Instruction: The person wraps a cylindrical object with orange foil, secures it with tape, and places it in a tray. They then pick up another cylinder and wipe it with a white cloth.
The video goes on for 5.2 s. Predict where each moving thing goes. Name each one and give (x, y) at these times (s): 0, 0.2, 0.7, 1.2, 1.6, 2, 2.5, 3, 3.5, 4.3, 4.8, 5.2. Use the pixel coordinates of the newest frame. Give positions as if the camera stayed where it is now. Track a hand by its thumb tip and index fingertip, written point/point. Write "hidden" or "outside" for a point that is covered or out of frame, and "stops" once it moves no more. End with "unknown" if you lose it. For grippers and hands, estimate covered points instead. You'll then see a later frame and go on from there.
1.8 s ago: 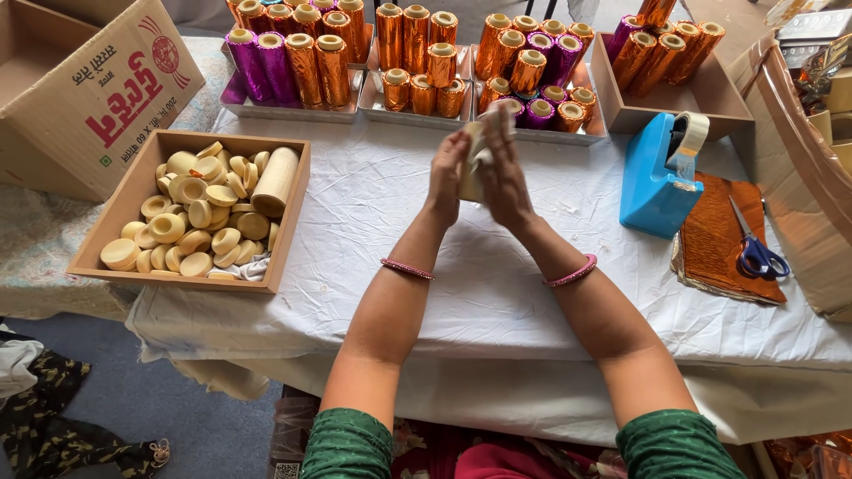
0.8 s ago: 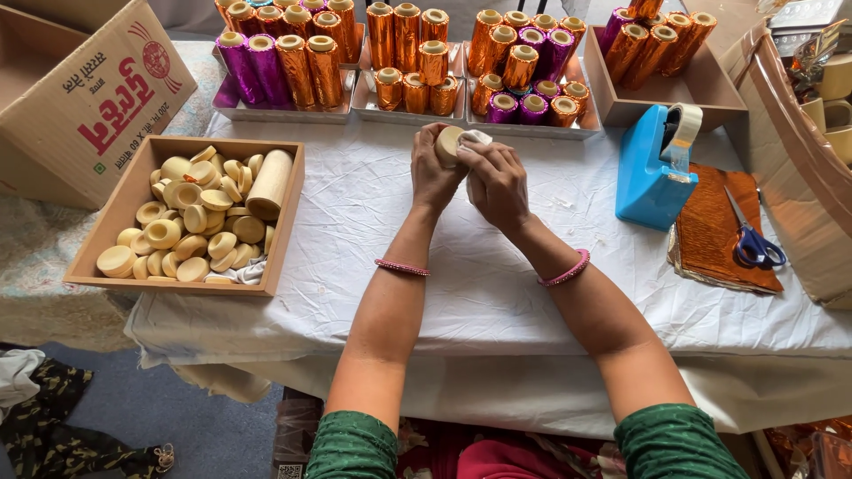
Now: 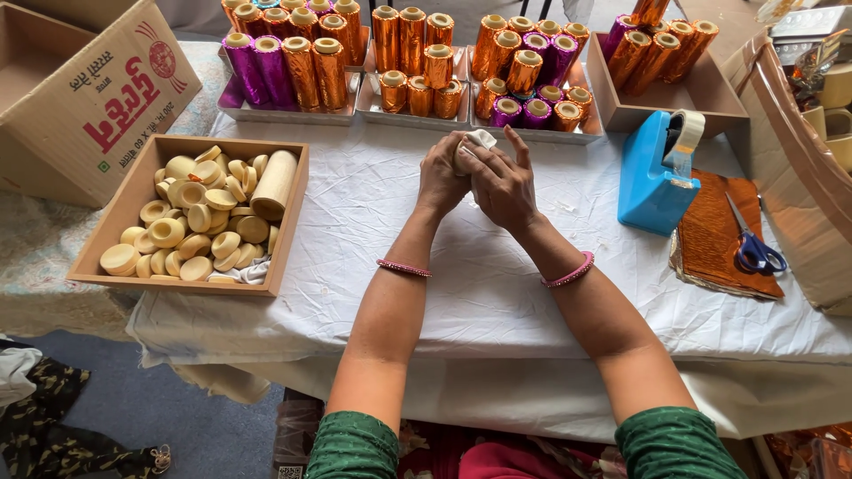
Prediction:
pale wooden cylinder: (461, 158) (461, 154) (462, 159) (461, 158) (460, 159) (464, 162) (463, 159) (438, 153) (446, 143) (458, 140) (449, 137) (453, 148)
white wiping cloth: (481, 141) (479, 148) (480, 144) (484, 143) (482, 142) (484, 141) (483, 143) (472, 164) (474, 186) (483, 191) (487, 172) (480, 144)
left hand: (483, 167)/(472, 138) (482, 166)/(467, 137) (480, 163)/(470, 138) (484, 171)/(470, 137) (484, 174)/(472, 138) (481, 176)/(475, 140) (484, 169)/(474, 141) (446, 137)/(429, 125) (432, 127)/(415, 120) (450, 131)/(437, 128) (443, 128)/(431, 127) (451, 132)/(442, 137)
right hand: (473, 163)/(458, 153) (472, 171)/(459, 167) (473, 164)/(462, 156) (477, 160)/(465, 153) (473, 163)/(462, 153) (478, 167)/(465, 157) (475, 163)/(463, 154) (466, 173)/(461, 148) (475, 160)/(468, 147) (489, 149)/(488, 128) (473, 152)/(478, 143) (468, 164)/(467, 135)

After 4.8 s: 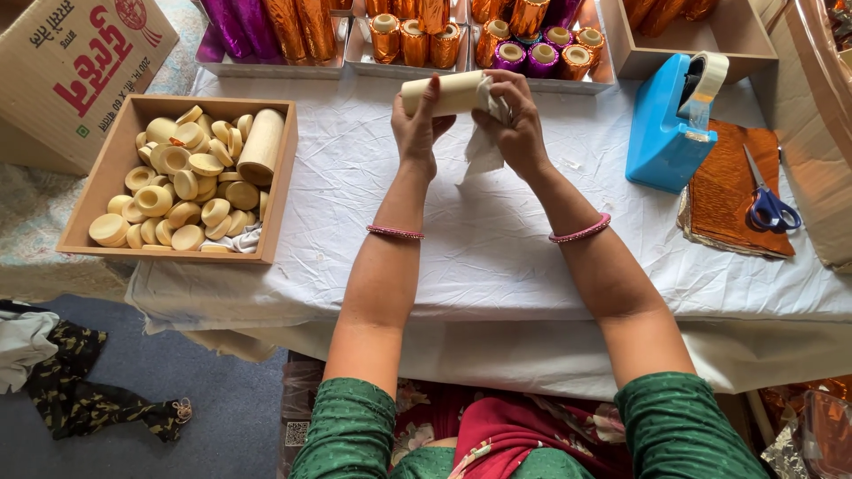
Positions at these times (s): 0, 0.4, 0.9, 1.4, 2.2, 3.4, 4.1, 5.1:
pale wooden cylinder: (446, 94) (451, 107) (435, 113) (441, 114) (436, 118) (439, 123) (455, 110) (468, 99)
white wiping cloth: (487, 133) (479, 102) (469, 104) (459, 122) (462, 135) (467, 142) (485, 126) (486, 95)
left hand: (439, 85)/(428, 84) (448, 89)/(439, 95) (413, 89)/(431, 99) (430, 86)/(436, 101) (418, 82)/(436, 101) (406, 82)/(426, 98) (420, 80)/(425, 88) (469, 121)/(470, 64)
right hand: (472, 111)/(478, 100) (466, 125)/(464, 92) (454, 138)/(430, 109) (454, 154)/(459, 96) (448, 155)/(445, 107) (454, 123)/(450, 115) (481, 104)/(474, 101) (460, 122)/(508, 69)

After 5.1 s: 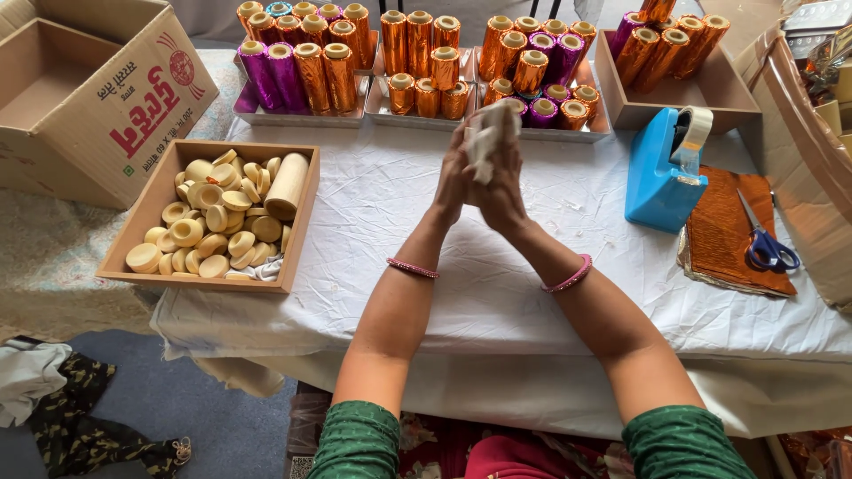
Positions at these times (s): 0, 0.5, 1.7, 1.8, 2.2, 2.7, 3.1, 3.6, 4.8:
pale wooden cylinder: (473, 144) (447, 144) (454, 143) (461, 140) (461, 149) (464, 150) (470, 155) stops
white wiping cloth: (489, 140) (489, 157) (490, 156) (493, 135) (478, 147) (469, 160) (480, 161) (491, 160) (484, 159)
left hand: (473, 163)/(474, 113) (424, 129)/(411, 117) (465, 156)/(446, 118) (463, 156)/(452, 117) (469, 163)/(465, 127) (468, 158)/(461, 132) (477, 158)/(470, 137) (469, 163)/(478, 140) (461, 162)/(469, 136)
right hand: (465, 164)/(507, 117) (473, 160)/(465, 154) (483, 158)/(492, 149) (495, 153)/(493, 136) (482, 164)/(484, 146) (470, 175)/(462, 160) (479, 169)/(482, 162) (489, 161)/(498, 148) (483, 172)/(486, 160)

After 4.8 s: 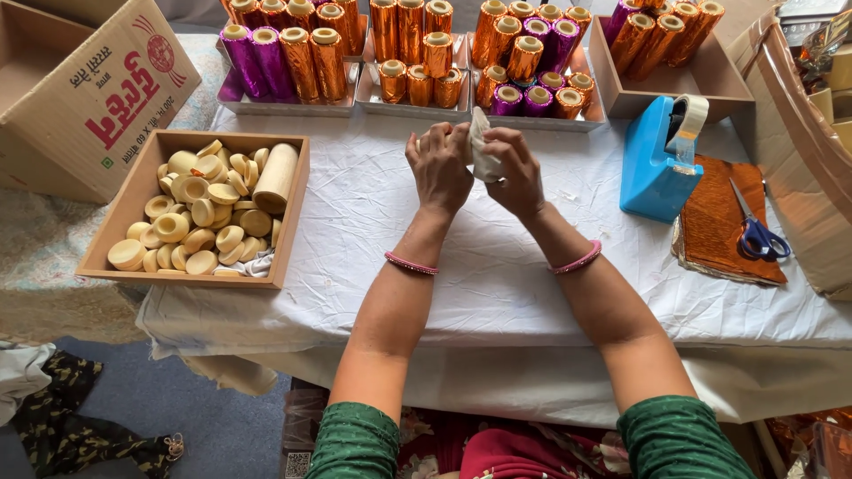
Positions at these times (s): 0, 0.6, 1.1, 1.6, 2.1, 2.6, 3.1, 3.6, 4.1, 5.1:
pale wooden cylinder: (467, 149) (471, 147) (473, 146) (470, 143) (475, 149) (451, 136) (433, 133) (444, 135) (446, 135) (467, 144)
white wiping cloth: (483, 148) (490, 141) (489, 149) (480, 170) (492, 156) (454, 171) (442, 176) (455, 164) (446, 166) (490, 144)
left hand: (459, 151)/(467, 124) (470, 147)/(471, 123) (467, 147)/(473, 122) (462, 148)/(465, 121) (475, 155)/(487, 120) (420, 121)/(450, 122) (409, 125)/(431, 116) (418, 125)/(435, 117) (419, 127)/(441, 118) (447, 128)/(465, 121)
right hand: (482, 162)/(486, 149) (488, 150)/(488, 143) (484, 164)/(488, 162) (471, 167)/(470, 149) (483, 152)/(490, 144) (451, 198)/(442, 163) (442, 211)/(428, 172) (453, 187)/(445, 171) (442, 202)/(433, 177) (478, 161)/(483, 141)

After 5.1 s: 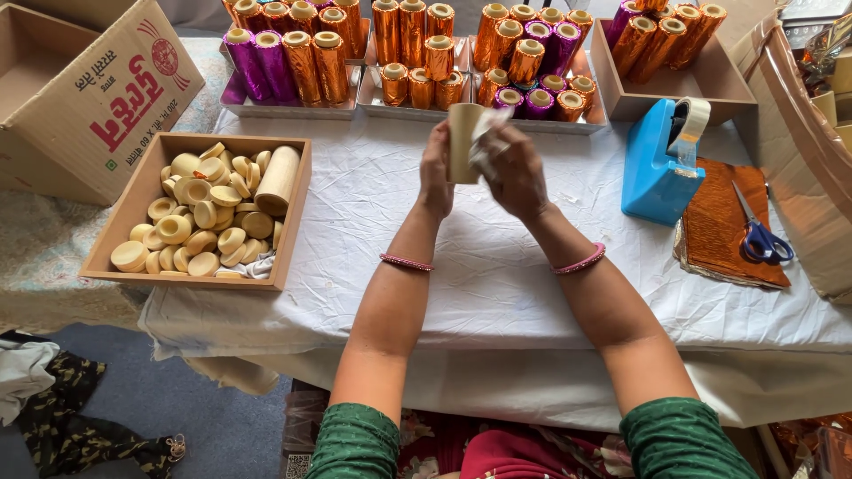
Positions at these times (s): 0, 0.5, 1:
pale wooden cylinder: (465, 144) (474, 151) (481, 159)
white wiping cloth: (487, 144) (501, 144) (507, 151)
left hand: (445, 127)/(463, 121) (460, 130)/(473, 121) (478, 142)/(482, 125)
right hand: (475, 160)/(480, 141) (497, 151)/(498, 131) (495, 140)/(513, 130)

